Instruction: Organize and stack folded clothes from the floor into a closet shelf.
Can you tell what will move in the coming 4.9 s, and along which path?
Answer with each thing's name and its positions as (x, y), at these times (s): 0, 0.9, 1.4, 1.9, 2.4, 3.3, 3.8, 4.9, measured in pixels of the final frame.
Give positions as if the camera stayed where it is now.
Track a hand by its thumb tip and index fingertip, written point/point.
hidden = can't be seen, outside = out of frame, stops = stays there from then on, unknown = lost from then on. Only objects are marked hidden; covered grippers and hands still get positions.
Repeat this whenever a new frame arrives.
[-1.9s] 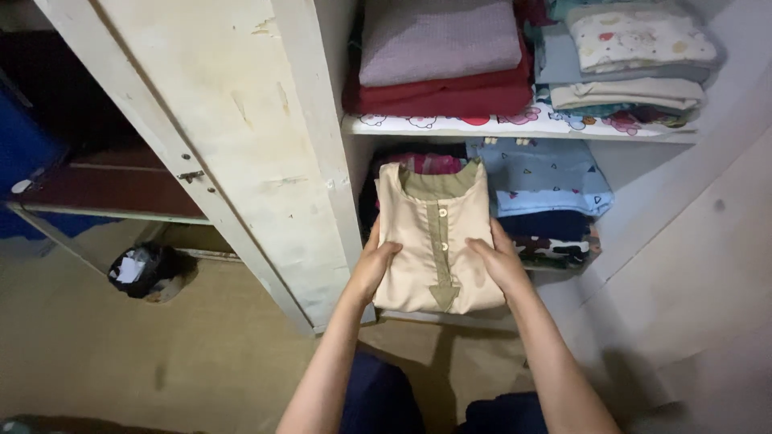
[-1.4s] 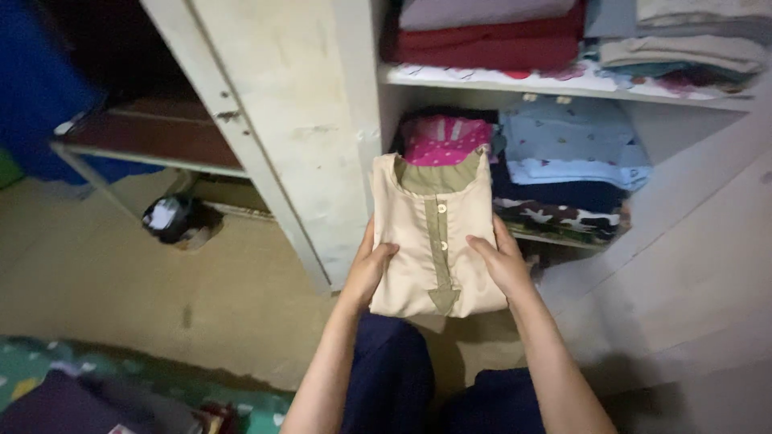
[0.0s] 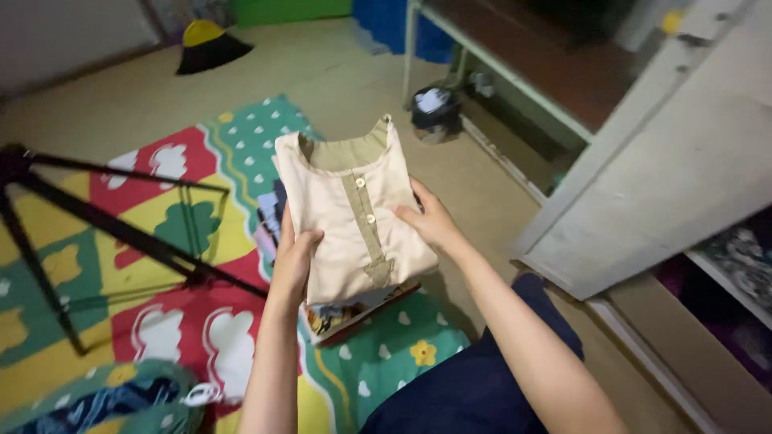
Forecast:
beige buttoned top with olive trim: (353, 217) (322, 240) (323, 215) (323, 215) (323, 215) (323, 215) hidden hidden
left hand: (318, 236)/(299, 189) (291, 259)/(279, 233) (318, 225)/(311, 201) (401, 212)/(400, 190) (472, 212)/(474, 193) (663, 278)/(678, 263) (747, 280)/(762, 270) (735, 200)/(767, 236)
right hand: (393, 208)/(395, 178) (356, 224)/(359, 191) (389, 215)/(393, 190) (463, 217)/(473, 186) (527, 229)/(544, 199) (724, 313)/(723, 302) outside outside

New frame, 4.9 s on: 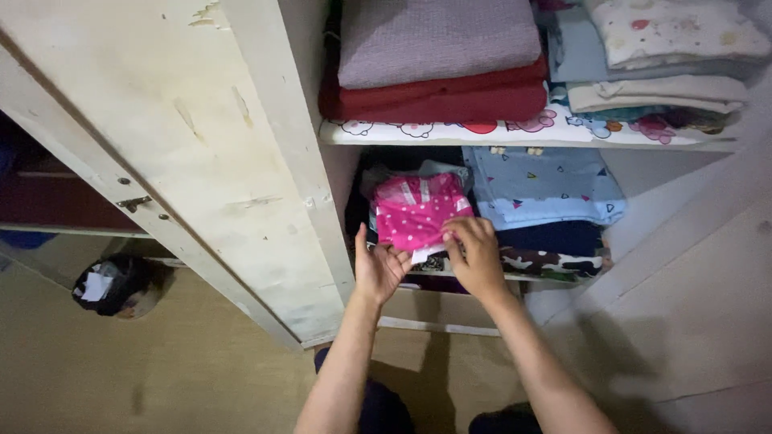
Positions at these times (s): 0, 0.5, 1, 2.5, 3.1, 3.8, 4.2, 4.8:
pink polka-dot garment: (421, 212) (431, 217) (437, 213) (446, 231) (557, 216) (668, 96) (669, 21) outside
left hand: (362, 224)/(402, 225) (411, 238)/(414, 227) (407, 226)/(406, 222) (372, 241)/(403, 232) (500, 240)/(465, 197) (598, 131)/(595, 80) (589, 65)/(594, 3) (567, 11)/outside
right hand: (446, 237)/(443, 231) (490, 220)/(488, 213) (458, 230)/(471, 207) (484, 226)/(491, 202) (605, 215)/(614, 195) (725, 121)/(732, 79) (713, 53)/outside (694, 2)/outside

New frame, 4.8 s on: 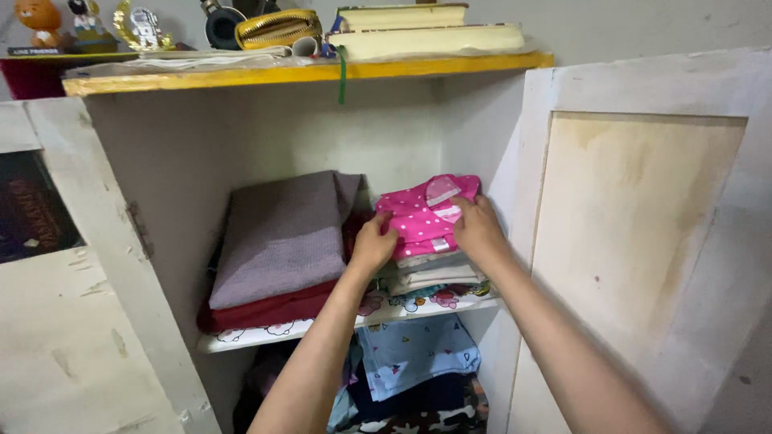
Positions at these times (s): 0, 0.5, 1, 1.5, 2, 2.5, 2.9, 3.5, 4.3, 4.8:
pink polka-dot garment: (427, 215) (423, 223) (421, 227) (422, 232) (424, 231) (429, 235) (430, 233) (439, 237) stops
light blue and purple garment: (341, 392) (341, 392) (341, 392) (341, 392) (341, 392) (341, 392) (341, 392) (341, 392) (341, 392) (312, 398)
left hand: (395, 228)/(390, 211) (410, 241)/(397, 215) (419, 241)/(403, 219) (404, 234)/(400, 225) (406, 236)/(401, 225) (409, 247)/(399, 234) (397, 264)/(393, 241) (359, 323)/(355, 295) (283, 431)/(284, 409) (306, 423)/(276, 400)
right hand: (463, 220)/(454, 197) (442, 219)/(440, 207) (435, 217)/(440, 225) (438, 225)/(441, 234) (438, 228)/(440, 226) (442, 233)/(445, 228) (442, 251)/(447, 229) (409, 317)/(412, 289) (329, 420)/(336, 395) (342, 419)/(347, 396)

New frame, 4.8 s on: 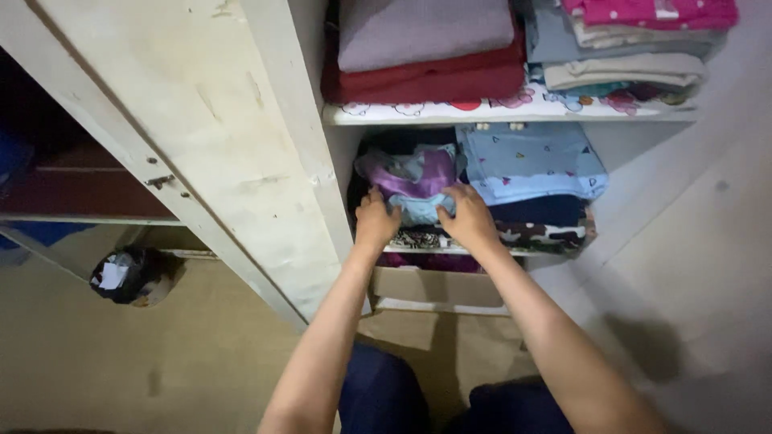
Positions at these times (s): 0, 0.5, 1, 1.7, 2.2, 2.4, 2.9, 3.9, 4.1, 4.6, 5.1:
light blue and purple garment: (413, 184) (415, 190) (413, 200) (416, 193) (419, 201) (419, 204) (423, 201) (415, 212) (416, 210) (426, 196) (457, 200)
left hand: (398, 207)/(373, 184) (403, 206)/(389, 201) (399, 197)/(366, 180) (379, 165)/(381, 167) (385, 184)/(377, 174) (388, 189)/(382, 189) (400, 173)/(388, 176) (389, 180)/(381, 169) (402, 185)/(387, 171) (405, 164)/(410, 167) (438, 169)/(434, 146)
right hand: (437, 206)/(444, 190) (426, 209)/(448, 186) (433, 215)/(450, 191) (443, 164)/(456, 159) (437, 175)/(448, 170) (432, 183)/(446, 182) (442, 174)/(449, 175) (423, 201)/(438, 179) (423, 198)/(437, 179) (445, 169)/(452, 168) (482, 166)/(473, 160)

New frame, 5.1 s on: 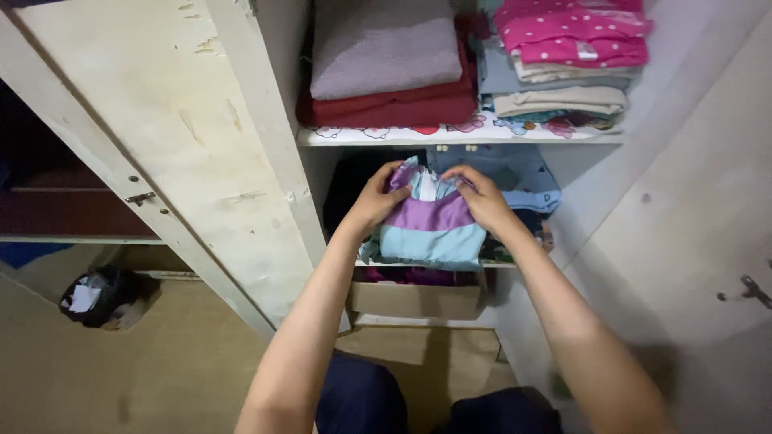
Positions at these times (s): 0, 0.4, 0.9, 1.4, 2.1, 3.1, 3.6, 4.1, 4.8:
light blue and purple garment: (431, 217) (453, 225) (497, 197) (541, 166) (553, 115) outside (546, 3) outside (529, 16)
left hand: (411, 187)/(407, 165) (444, 186)/(448, 182) (384, 150)/(440, 160) (449, 181)/(503, 191) (515, 125)/(510, 119) outside outside (546, 10)/outside (530, 19)/outside
right hand: (454, 184)/(445, 179) (451, 209)/(457, 205) (541, 157)/(528, 158) (614, 131)/(595, 119) (611, 97)/(600, 89) outside outside outside (551, 7)/(548, 5)

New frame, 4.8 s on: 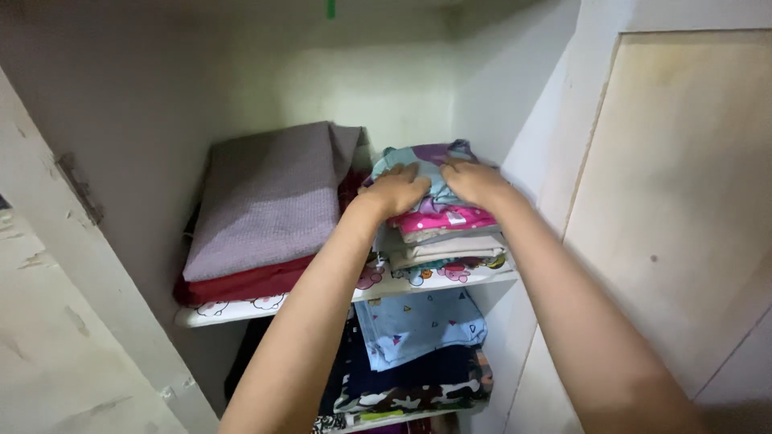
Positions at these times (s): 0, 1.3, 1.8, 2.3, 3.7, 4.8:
light blue and purple garment: (428, 175) (426, 176) (424, 186) (424, 185) (419, 186) (447, 177)
left hand: (427, 182)/(415, 163) (407, 154)/(397, 134) (408, 181)/(398, 146) (400, 161)/(387, 151) (413, 179)/(402, 165) (408, 190)/(392, 166)
right hand: (444, 168)/(444, 162) (453, 166)/(444, 134) (440, 172)/(447, 149) (435, 148)/(452, 155) (433, 169)/(444, 182) (474, 189)/(484, 175)

